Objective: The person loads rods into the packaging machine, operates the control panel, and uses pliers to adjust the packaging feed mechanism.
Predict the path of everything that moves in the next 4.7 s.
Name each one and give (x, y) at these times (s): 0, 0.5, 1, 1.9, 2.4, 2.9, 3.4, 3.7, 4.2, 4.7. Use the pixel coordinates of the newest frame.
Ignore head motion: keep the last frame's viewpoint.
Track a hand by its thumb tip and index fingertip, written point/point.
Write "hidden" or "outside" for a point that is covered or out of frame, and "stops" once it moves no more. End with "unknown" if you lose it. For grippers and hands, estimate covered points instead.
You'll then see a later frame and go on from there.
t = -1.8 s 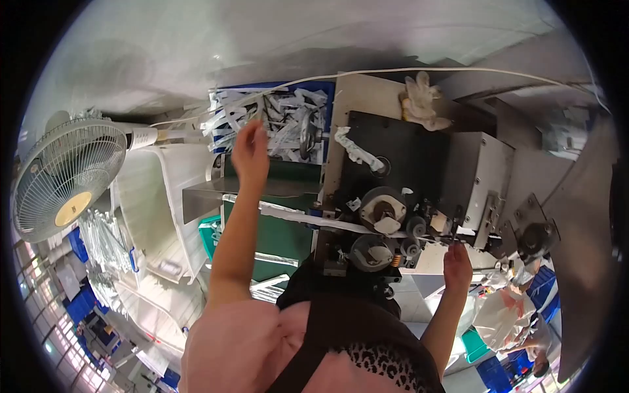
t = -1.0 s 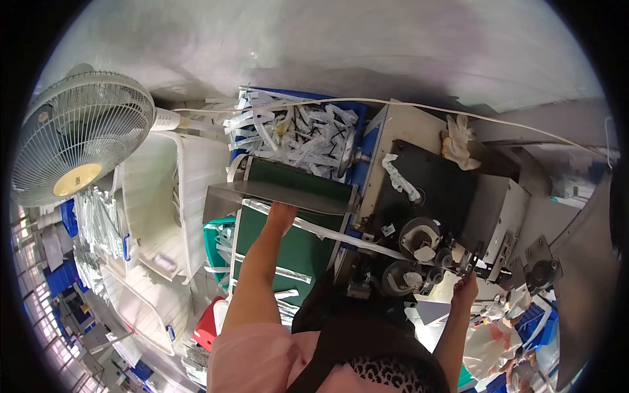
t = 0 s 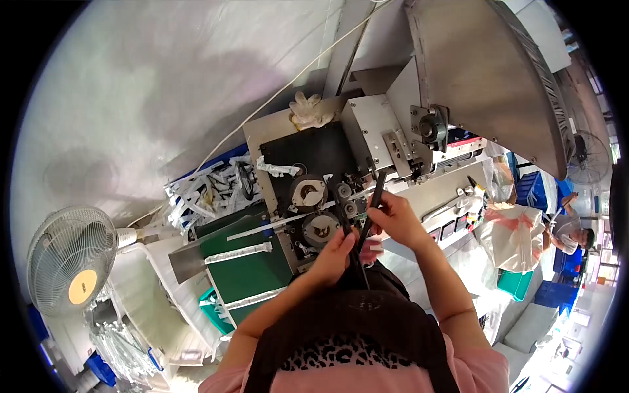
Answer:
small bunch of black rods: (371, 211) (361, 227) (401, 209) (498, 219) hidden hidden hidden hidden hidden hidden
single black rod: (347, 233) (358, 236) (397, 222) (483, 266) (394, 220) (334, 253) (451, 241) (501, 245) (477, 250) (517, 233)
left hand: (352, 234)/(363, 230) (363, 269)/(369, 274) (364, 273)/(369, 277) (496, 186)/(516, 150) (307, 170)/(308, 126) (307, 260)/(290, 246) (430, 239)/(422, 229) (490, 226)/(490, 215) (460, 237)/(453, 225) (524, 225)/(529, 218)
right hand: (370, 211)/(370, 207) (362, 230)/(356, 226) (429, 223)/(426, 215) (488, 243)/(477, 230) unknown

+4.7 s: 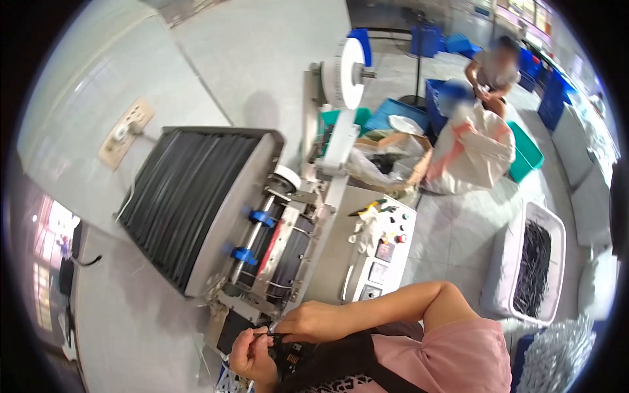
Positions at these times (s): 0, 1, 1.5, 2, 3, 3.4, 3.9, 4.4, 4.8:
left hand: (260, 336)/(256, 328) (306, 347)/(302, 343) (285, 390)/(281, 386) (249, 392)/(239, 388) (189, 277)/(176, 274) (181, 290)/(172, 279) (182, 280)/(170, 272) (184, 284)/(176, 274) (186, 283)/(177, 275)
right hand: (292, 342)/(281, 332) (389, 211)/(388, 209) (271, 253)/(262, 238) (290, 162)/(296, 134) (326, 68)/(324, 54) (375, 183)/(373, 182) (385, 234)/(385, 226) (390, 231)/(387, 224) (389, 230)/(386, 225)

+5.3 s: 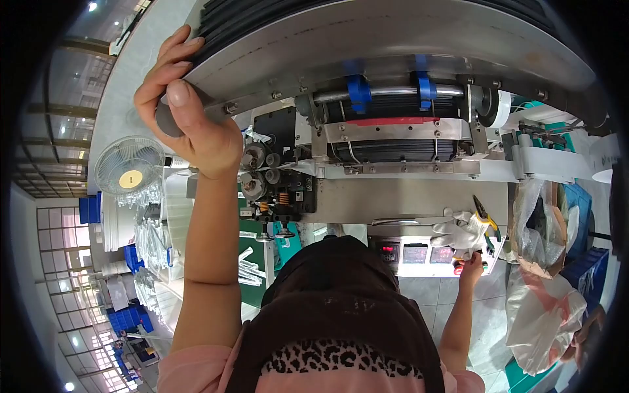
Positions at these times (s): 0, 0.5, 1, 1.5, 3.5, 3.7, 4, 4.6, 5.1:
left hand: (174, 88)/(181, 62) (175, 88)/(181, 63) (154, 113)/(143, 66) (147, 153)/(147, 134) unknown
right hand: (469, 258)/(473, 252) (464, 258)/(468, 255) (467, 260)/(475, 256) (447, 270)/(460, 269) unknown

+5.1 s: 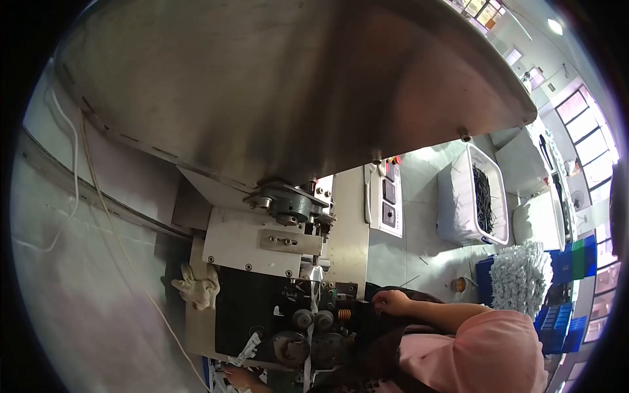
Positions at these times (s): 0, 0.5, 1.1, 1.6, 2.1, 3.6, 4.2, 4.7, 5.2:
pair of black rods: hidden hidden hidden hidden hidden hidden (345, 106) (369, 106) (378, 135)
left hand: (222, 368)/(223, 371) (216, 361)/(216, 364) outside/(155, 387) unknown
right hand: (376, 307)/(375, 303) (394, 309)/(385, 301) (388, 212)/(383, 201) (336, 126)/(335, 130) (333, 135)/(331, 134) (338, 126)/(339, 125) (334, 110)/(340, 111) (367, 74)/(364, 80) (354, 138)/(337, 128)

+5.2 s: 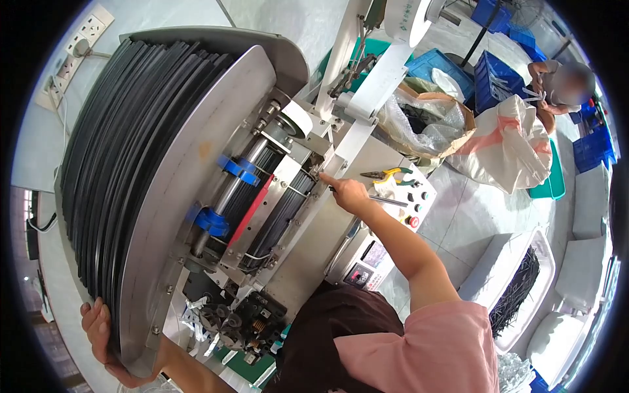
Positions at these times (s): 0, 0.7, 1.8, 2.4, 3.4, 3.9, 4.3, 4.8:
pair of black rods: (374, 198) (382, 184) (367, 161) (406, 125) (80, 327) hidden hidden hidden
left hand: (117, 365)/(99, 321) (116, 367)/(95, 320) (120, 366)/(96, 322) (113, 364)/(103, 324) (106, 375)/(98, 363) (118, 385)/(102, 370) (113, 371)/(93, 358) (122, 340)/(112, 333)
right hand: (339, 193)/(323, 175) (341, 187)/(324, 172) (340, 146)/(344, 148) (425, 86)/(417, 88) (107, 319)/(85, 280) (123, 327)/(86, 297) unknown

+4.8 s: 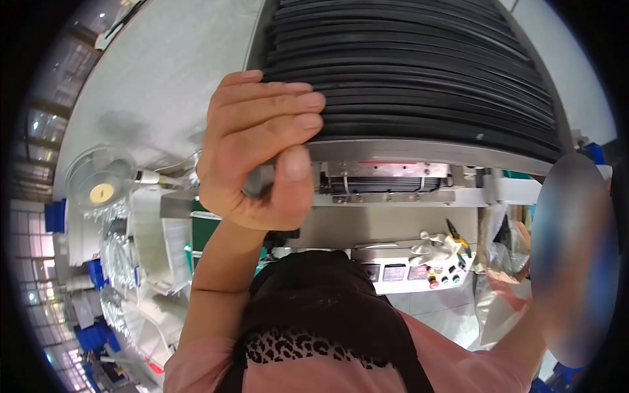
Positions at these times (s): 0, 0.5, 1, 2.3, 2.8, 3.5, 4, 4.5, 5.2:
left hand: (306, 138)/(309, 118) (281, 177)/(311, 119) (285, 165)/(310, 110) (245, 155)/(249, 95) (298, 116)/(258, 124) (284, 126)/(252, 106) (145, 168)/(131, 121) (188, 215)/(197, 220) (200, 195)/(206, 193)
right hand: (591, 179)/(612, 181) (579, 178)/(609, 181) (577, 185)/(601, 183) (448, 256)/(451, 253) (437, 273)/(446, 273) (438, 270)/(438, 272) (443, 275)/(445, 277) (355, 288)/(356, 287) (320, 290)/(325, 289)

